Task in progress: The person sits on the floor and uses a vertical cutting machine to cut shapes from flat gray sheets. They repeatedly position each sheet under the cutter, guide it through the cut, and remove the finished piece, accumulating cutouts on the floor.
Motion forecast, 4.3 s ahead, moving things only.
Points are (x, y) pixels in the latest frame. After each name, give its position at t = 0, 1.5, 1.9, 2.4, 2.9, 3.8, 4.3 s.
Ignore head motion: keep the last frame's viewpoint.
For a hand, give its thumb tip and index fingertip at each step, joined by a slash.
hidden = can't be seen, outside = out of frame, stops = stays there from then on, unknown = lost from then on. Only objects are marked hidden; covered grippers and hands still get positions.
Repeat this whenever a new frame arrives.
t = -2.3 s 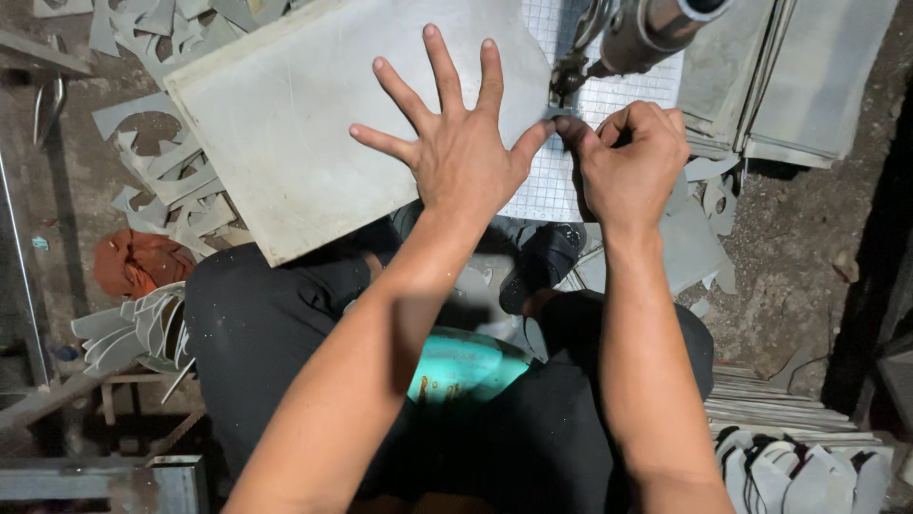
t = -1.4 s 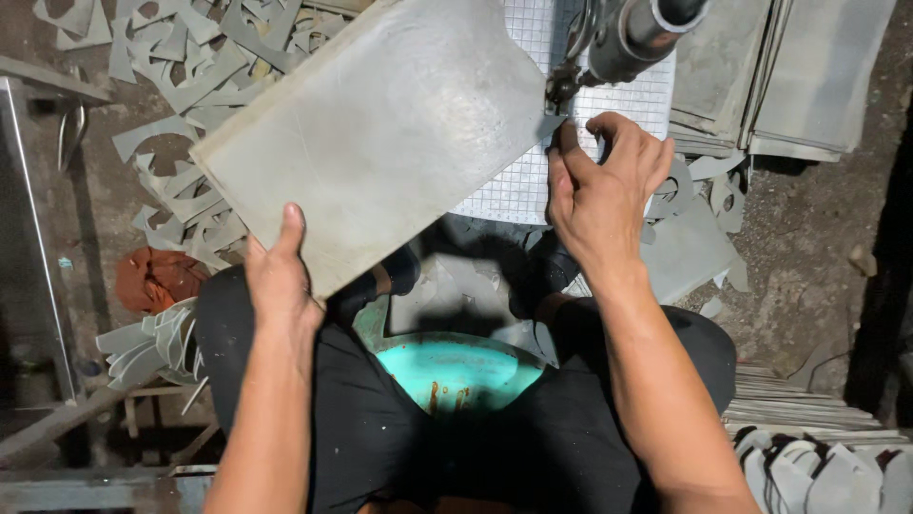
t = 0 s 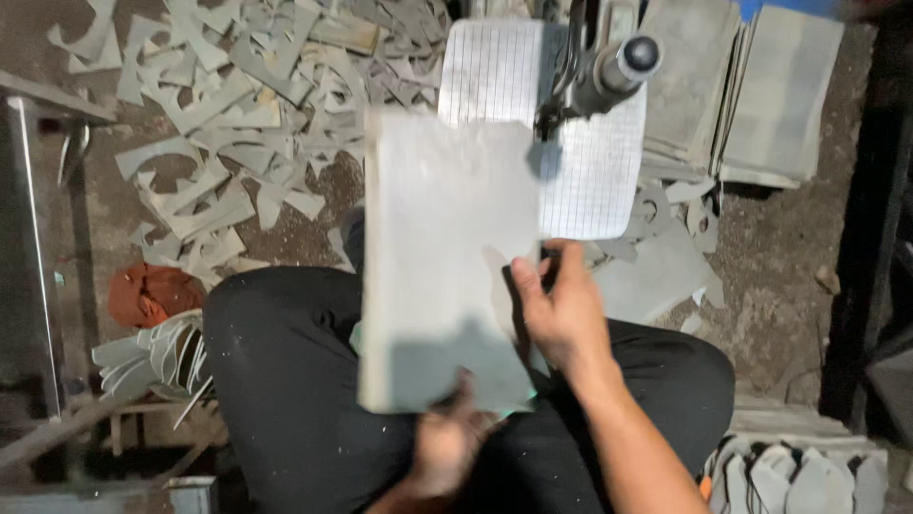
large flat gray sheet: (449, 264) (575, 266) (571, 264) (584, 245) (617, 229) (629, 210) (641, 178)
left hand: (463, 370)/(470, 369) (492, 232)/(503, 179) (490, 216)/(507, 167) (502, 209)/(516, 154) (506, 203)/(517, 143) (512, 178)/(509, 115) (520, 172)/(503, 108)
right hand: (529, 257)/(551, 240) (602, 196)/(634, 227) (607, 185)/(636, 227) (616, 166)/(654, 206) (548, 257)/(574, 206) (563, 214)/(575, 163) (565, 195)/(588, 143)

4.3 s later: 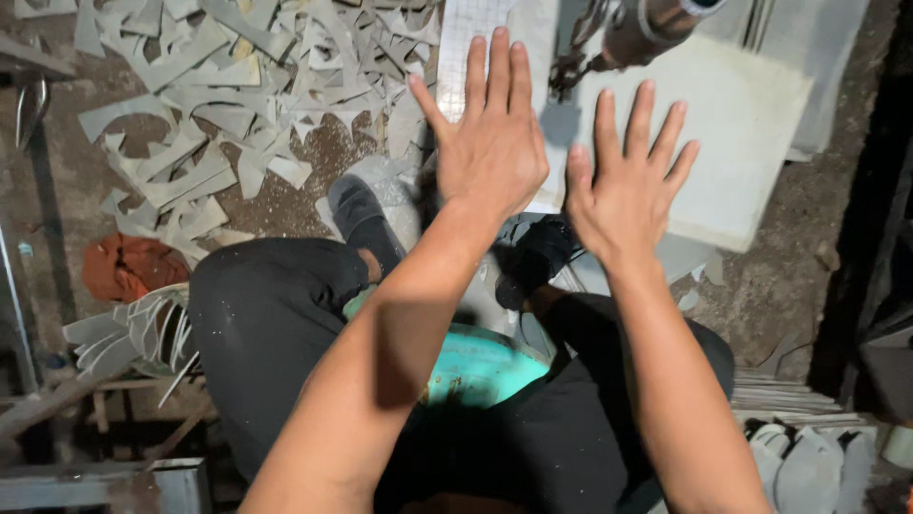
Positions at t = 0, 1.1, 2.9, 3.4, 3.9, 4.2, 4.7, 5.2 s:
large flat gray sheet: (663, 128) (658, 69) (531, 7) (502, 11) (480, 23) (461, 6) (438, 21) (382, 33)
left hand: (528, 119)/(512, 43) (535, 67)/outside (510, 117)/outside (523, 122)/(455, 6) (530, 119)/(457, 47) (529, 106)/(458, 68) (487, 135)/(496, 49) (520, 167)/(517, 96)
right hand: (577, 147)/(606, 87) (592, 83)/(608, 48) (609, 12)/outside unknown

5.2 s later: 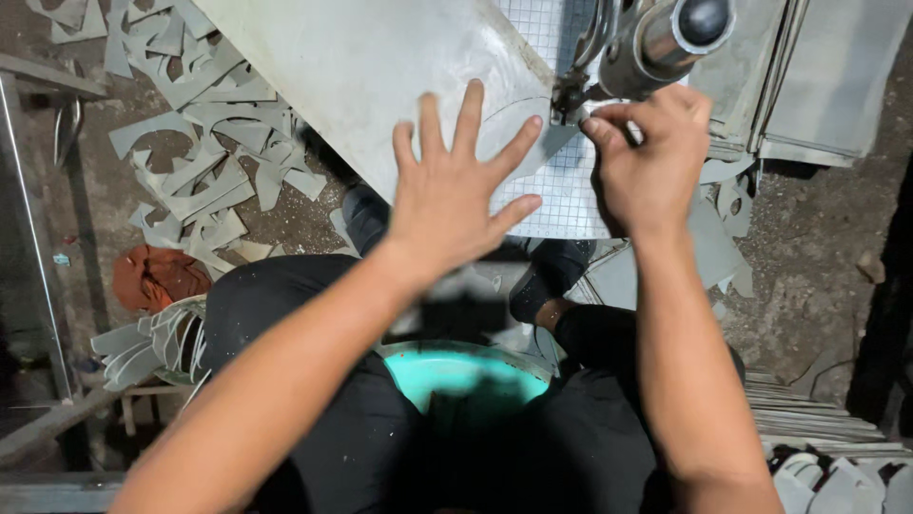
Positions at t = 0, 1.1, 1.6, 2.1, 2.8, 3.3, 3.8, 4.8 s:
large flat gray sheet: (392, 64) (390, 93) (394, 96) (340, 41) (334, 39) (460, 20) (605, 8) (702, 150)
right hand: (592, 130)/(598, 111) (581, 143)/(582, 122) (583, 138)/(586, 119) (451, 220)/(479, 149) (491, 345)/(513, 295) (751, 192)/(738, 184) (638, 64)/outside (589, 139)/(607, 82)

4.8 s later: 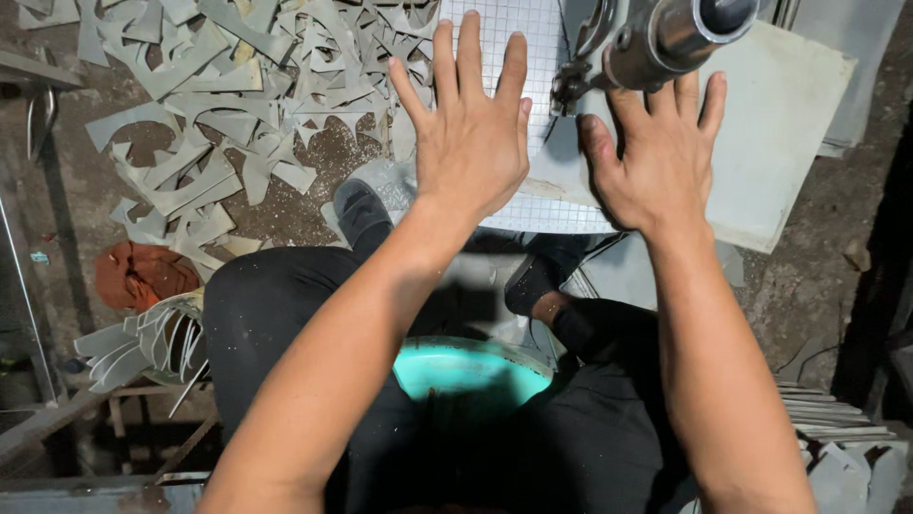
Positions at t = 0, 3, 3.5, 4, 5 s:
large flat gray sheet: (706, 136) (686, 164) (693, 149) (638, 208) (450, 253)
right hand: (591, 125)/(608, 66) (617, 91)/(647, 65) (623, 76)/(671, 28) (682, 198)/(717, 182) (599, 316)/(580, 273)

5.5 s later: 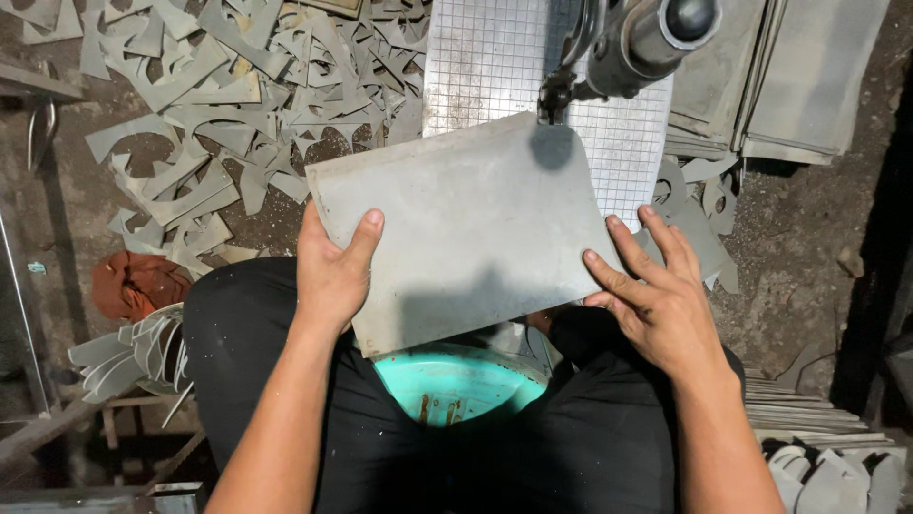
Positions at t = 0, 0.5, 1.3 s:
large flat gray sheet: (456, 231) (466, 217) (473, 195)
left hand: (376, 213)/(358, 189) (381, 199)/(362, 180) (386, 177)/(366, 160)
right hand: (602, 299)/(584, 257) (601, 282)/(591, 241) (611, 253)/(602, 207)

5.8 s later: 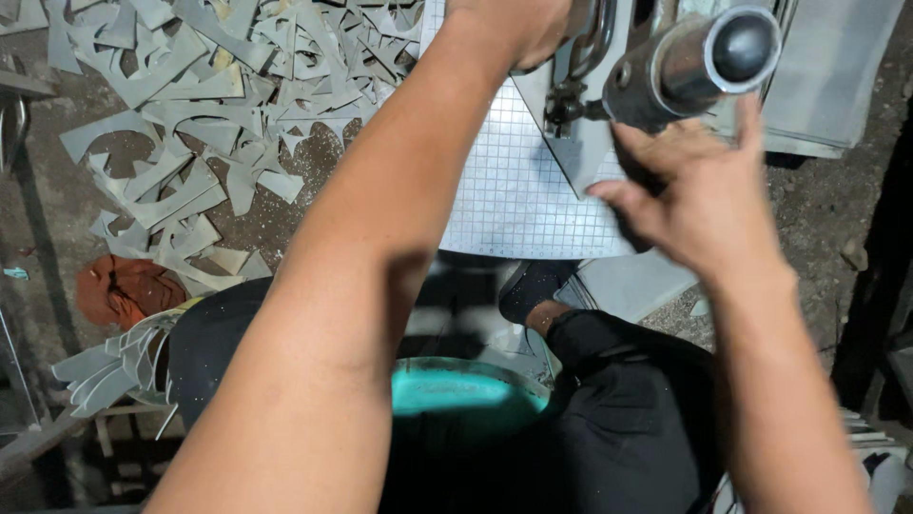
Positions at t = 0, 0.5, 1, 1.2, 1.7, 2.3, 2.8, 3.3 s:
large flat gray sheet: (606, 79) (600, 63) (667, 49) (724, 38) (745, 96) (733, 143) (738, 118) outside
right hand: (584, 194)/(618, 129) (627, 144)/(631, 45) (603, 158)/(649, 39) (589, 159)/(646, 68) (582, 165)/(668, 99) (574, 170)/(622, 112) (580, 138)/(625, 84) (603, 185)/(655, 138)

